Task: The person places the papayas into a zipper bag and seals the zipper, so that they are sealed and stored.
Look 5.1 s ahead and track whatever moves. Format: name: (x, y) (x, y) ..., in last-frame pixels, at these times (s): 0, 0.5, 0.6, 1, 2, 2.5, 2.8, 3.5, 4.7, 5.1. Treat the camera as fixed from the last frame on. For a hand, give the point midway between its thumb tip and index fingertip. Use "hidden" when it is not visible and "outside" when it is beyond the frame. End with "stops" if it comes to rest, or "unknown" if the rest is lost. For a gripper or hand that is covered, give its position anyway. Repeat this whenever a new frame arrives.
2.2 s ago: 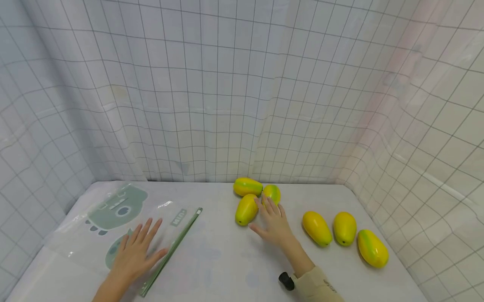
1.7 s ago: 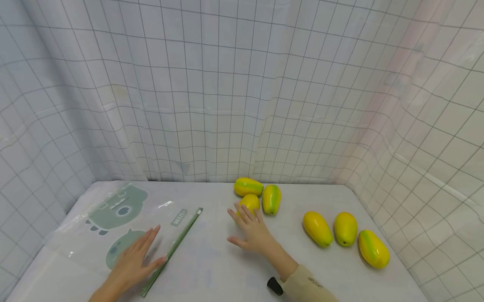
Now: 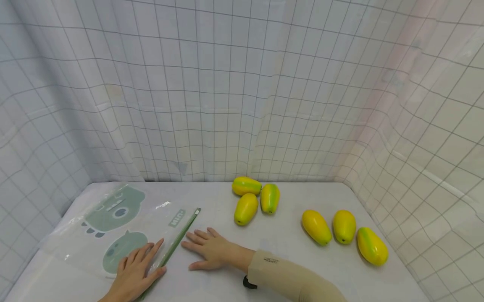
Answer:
left hand: (158, 251) (158, 251) (159, 251) (159, 252) (156, 260) (152, 264) (151, 266) (150, 255) stops

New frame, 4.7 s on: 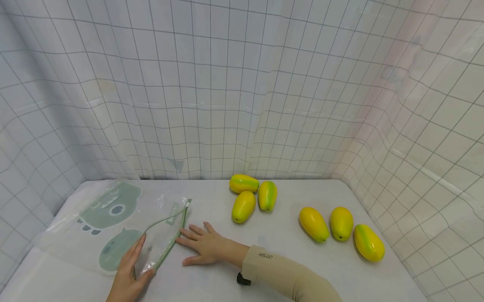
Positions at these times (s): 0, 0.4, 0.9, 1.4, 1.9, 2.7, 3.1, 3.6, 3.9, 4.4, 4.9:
right hand: (172, 250) (173, 243) (202, 221) (249, 207) (284, 210) (310, 224) (312, 227) (313, 227) (312, 226) (312, 226) (310, 221)

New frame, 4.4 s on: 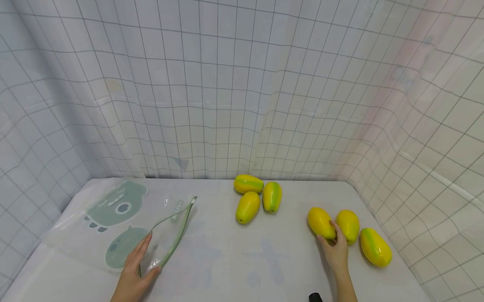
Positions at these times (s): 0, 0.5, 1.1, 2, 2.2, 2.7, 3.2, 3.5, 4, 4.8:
yellow-green papaya: (321, 224) (318, 219) (287, 208) (227, 220) (215, 222) (196, 226) (179, 231) (173, 235) (165, 235) (156, 234)
right hand: (317, 228) (315, 224) (284, 213) (226, 224) (215, 226) (196, 229) (179, 232) (172, 234) (166, 233) (165, 235)

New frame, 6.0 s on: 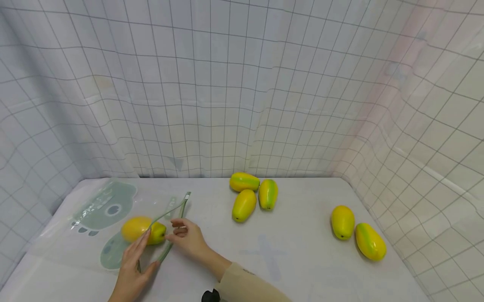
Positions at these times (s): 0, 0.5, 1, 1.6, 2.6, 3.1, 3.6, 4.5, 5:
yellow-green papaya: (371, 242) (371, 242) (371, 242) (371, 242) (371, 242) (371, 242) (371, 242) (373, 243) (376, 233)
right hand: (161, 228) (191, 218) (231, 211) (276, 213) (355, 227) (382, 241) (376, 245) (371, 244) (373, 235)

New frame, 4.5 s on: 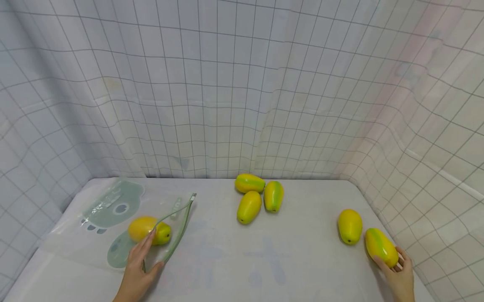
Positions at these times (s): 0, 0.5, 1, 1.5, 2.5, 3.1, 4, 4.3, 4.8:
yellow-green papaya: (381, 248) (385, 238) (360, 221) (322, 210) (263, 209) (234, 216) (193, 232) (189, 233) (180, 234)
right hand: (380, 250) (382, 240) (357, 224) (320, 215) (262, 213) (234, 219) (193, 232) (189, 231) (182, 232)

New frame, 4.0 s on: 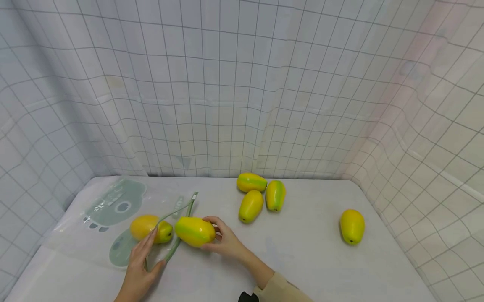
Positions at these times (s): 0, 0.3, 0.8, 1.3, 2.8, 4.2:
yellow-green papaya: (195, 232) (190, 232) (181, 233) (173, 234) (158, 235) (154, 231)
right hand: (194, 231) (190, 231) (183, 231) (176, 232) (165, 232) (200, 219)

